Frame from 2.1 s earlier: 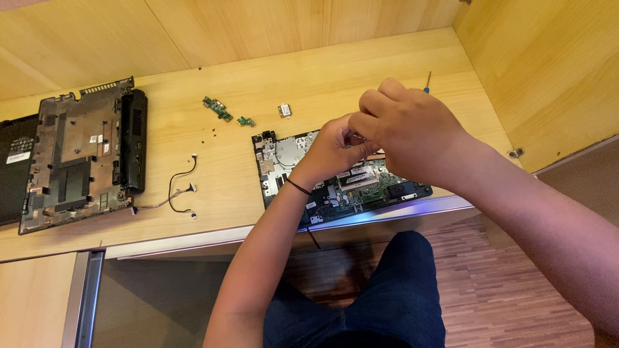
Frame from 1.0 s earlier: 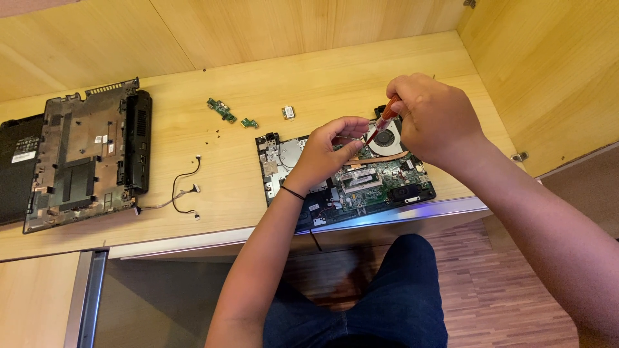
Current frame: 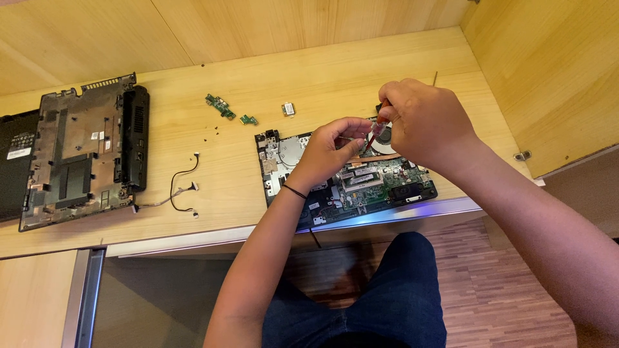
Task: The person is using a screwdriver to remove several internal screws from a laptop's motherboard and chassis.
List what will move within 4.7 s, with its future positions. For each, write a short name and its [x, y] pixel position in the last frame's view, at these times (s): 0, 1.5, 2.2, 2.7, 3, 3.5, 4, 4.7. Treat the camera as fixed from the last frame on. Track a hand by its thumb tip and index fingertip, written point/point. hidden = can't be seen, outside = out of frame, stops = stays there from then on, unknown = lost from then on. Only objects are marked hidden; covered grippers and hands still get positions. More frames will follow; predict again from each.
red-handled screwdriver: [380, 124] [350, 138] [360, 128] [362, 124] [357, 128] [364, 122] [361, 131] [360, 131]
left hand: [364, 143]/[371, 125] [360, 145]/[362, 137] [384, 138]/[384, 127] [376, 133]/[375, 123] [375, 134]/[373, 126] [368, 137]/[368, 133] [385, 138]/[374, 137] [387, 136]/[378, 135]
right hand: [383, 109]/[388, 111] [370, 135]/[361, 131] [385, 132]/[377, 116] [379, 132]/[363, 109] [388, 133]/[367, 120] [365, 131]/[370, 107] [393, 125]/[376, 117] [397, 125]/[369, 123]

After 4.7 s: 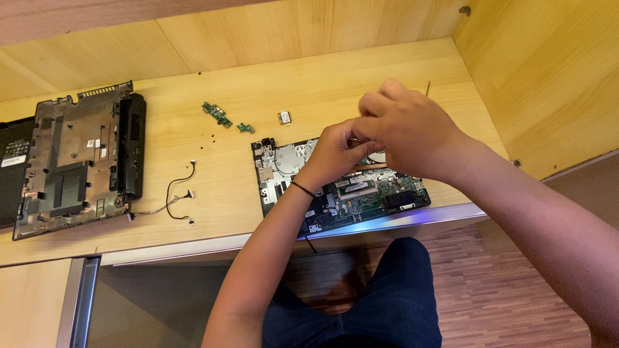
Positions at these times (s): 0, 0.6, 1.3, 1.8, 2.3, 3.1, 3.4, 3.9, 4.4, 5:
red-handled screwdriver: [355, 141] [357, 126] [350, 129] hidden hidden hidden [326, 145] [337, 140] [339, 140] [323, 145]
left hand: [382, 146]/[373, 144] [363, 149]/[362, 133] [355, 151]/[356, 137] [352, 145]/[354, 138] [350, 149]/[351, 149] [355, 150]/[351, 144] [350, 147]/[328, 151] [352, 148]/[349, 144] [348, 153]/[341, 144] [352, 148]/[357, 136]
right hand: [391, 136]/[364, 134] [344, 133]/[356, 125] [339, 134]/[344, 128] [346, 129]/[368, 127] [364, 148]/[353, 145] [340, 127]/[351, 117] [354, 147]/[318, 139] [340, 164]/[319, 126] [331, 160]/[336, 128] [328, 137]/[347, 114]

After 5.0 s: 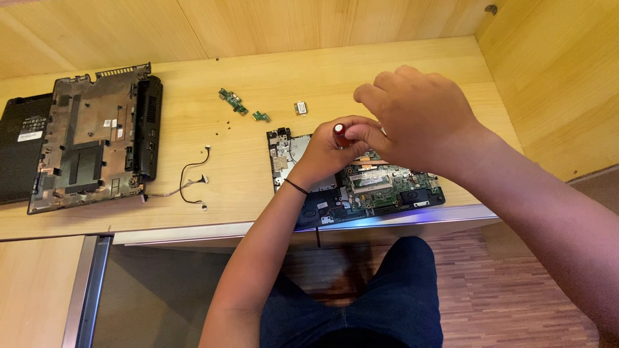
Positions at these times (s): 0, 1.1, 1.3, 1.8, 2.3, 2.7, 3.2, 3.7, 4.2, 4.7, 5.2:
red-handled screwdriver: [342, 138] [352, 129] [302, 102] [277, 103] [272, 114] [262, 129] [279, 122] [291, 104] [232, 176] [326, 263] [423, 209]
left hand: [371, 142]/[377, 130] [364, 142]/[374, 129] [322, 113]/[328, 90] [269, 119]/[272, 100] [263, 128]/[267, 116] [297, 133]/[305, 113] [290, 128]/[287, 111] [297, 111]/[297, 97] [234, 195]/[214, 173] [346, 314]/[352, 315] [350, 242]/[353, 207]
right hand: [351, 129]/[371, 107] [393, 117]/[364, 97] [405, 152]/[403, 149] [383, 160]/[388, 160] [383, 170]/[391, 164] [430, 141]/[428, 133] [439, 171]/[434, 161] [425, 189]/[424, 165] [391, 175]/[415, 146] [387, 155]/[387, 122] [399, 201]/[401, 187]

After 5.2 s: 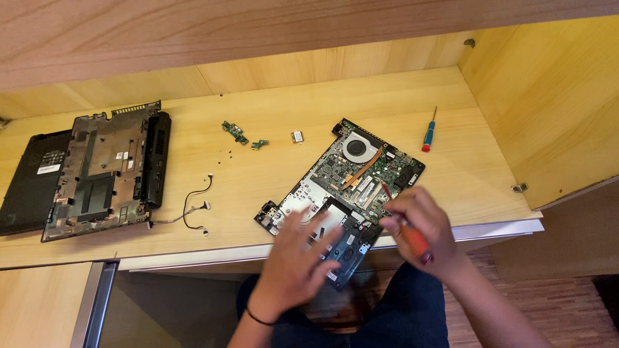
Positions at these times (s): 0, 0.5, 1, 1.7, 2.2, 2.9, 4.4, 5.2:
red-handled screwdriver: [406, 228] [424, 143] [352, 138] [340, 170] [309, 190] [307, 201] [288, 208] [296, 215]
laptop chassis with motherboard: [340, 199] [345, 202] [348, 203] [353, 194] [360, 192] [362, 190] [358, 187] [358, 187]
left hand: [339, 262]/[340, 228] [320, 272]/[299, 227] [355, 287]/[350, 270] [326, 259]/[329, 249] [290, 244]/[284, 237] [300, 245]/[290, 240] [306, 216]/[298, 206] [299, 212]/[299, 201]
right hand: [383, 221]/[385, 208] [406, 145]/[450, 107] [345, 138]/[359, 110] [331, 173]/[346, 139] [302, 195]/[311, 159] [305, 209]/[304, 183] [294, 192]/[304, 192] [293, 188]/[312, 190]

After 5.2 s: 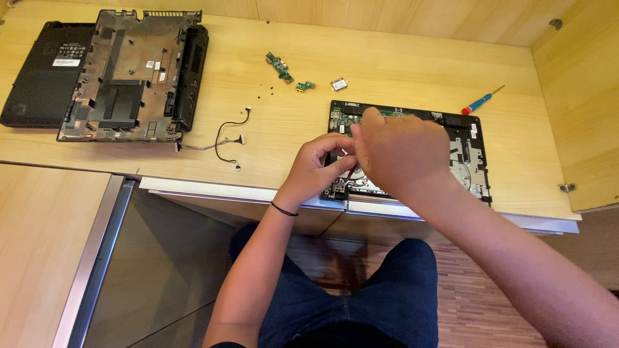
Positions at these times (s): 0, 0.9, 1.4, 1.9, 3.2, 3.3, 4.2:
red-handled screwdriver: [355, 164] [354, 169] [362, 163] [349, 167] [360, 157] [362, 157] [331, 161]
left hand: [358, 163]/[359, 151] [339, 149]/[352, 137] [345, 153]/[358, 147] [334, 197]/[322, 161] [367, 173]/[361, 158] [374, 171]/[352, 157] [343, 166]/[349, 166]
right hand: [360, 135]/[380, 141] [366, 148]/[379, 148] [367, 163]/[370, 155] [343, 149]/[348, 134] [355, 149]/[378, 137] [380, 152]/[379, 144] [371, 160]/[349, 156]

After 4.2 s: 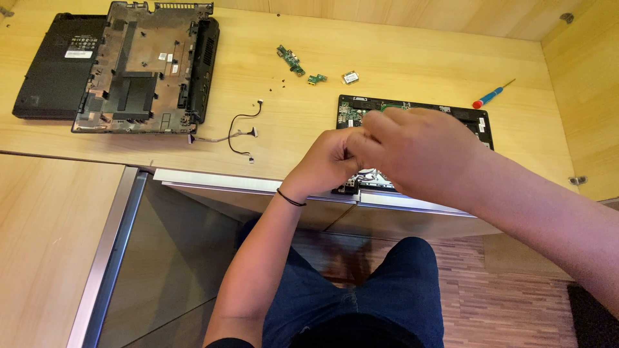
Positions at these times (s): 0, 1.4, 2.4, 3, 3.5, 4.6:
red-handled screwdriver: [349, 153] [367, 159] [434, 191] [444, 126] [422, 115] [389, 117]
small black screw: hidden hidden [315, 166] [301, 145] [291, 130] [291, 130]
left hand: [360, 159]/[366, 158] [376, 164]/[369, 163] [337, 164]/[335, 161] [288, 132]/[284, 131] [275, 132]/[281, 129] [372, 131]/[378, 110]
right hand: [389, 152]/[369, 148] [400, 173]/[359, 186] [454, 195]/[460, 177] [445, 122]/[472, 97] [418, 108]/[434, 86] [401, 116]/[389, 117]

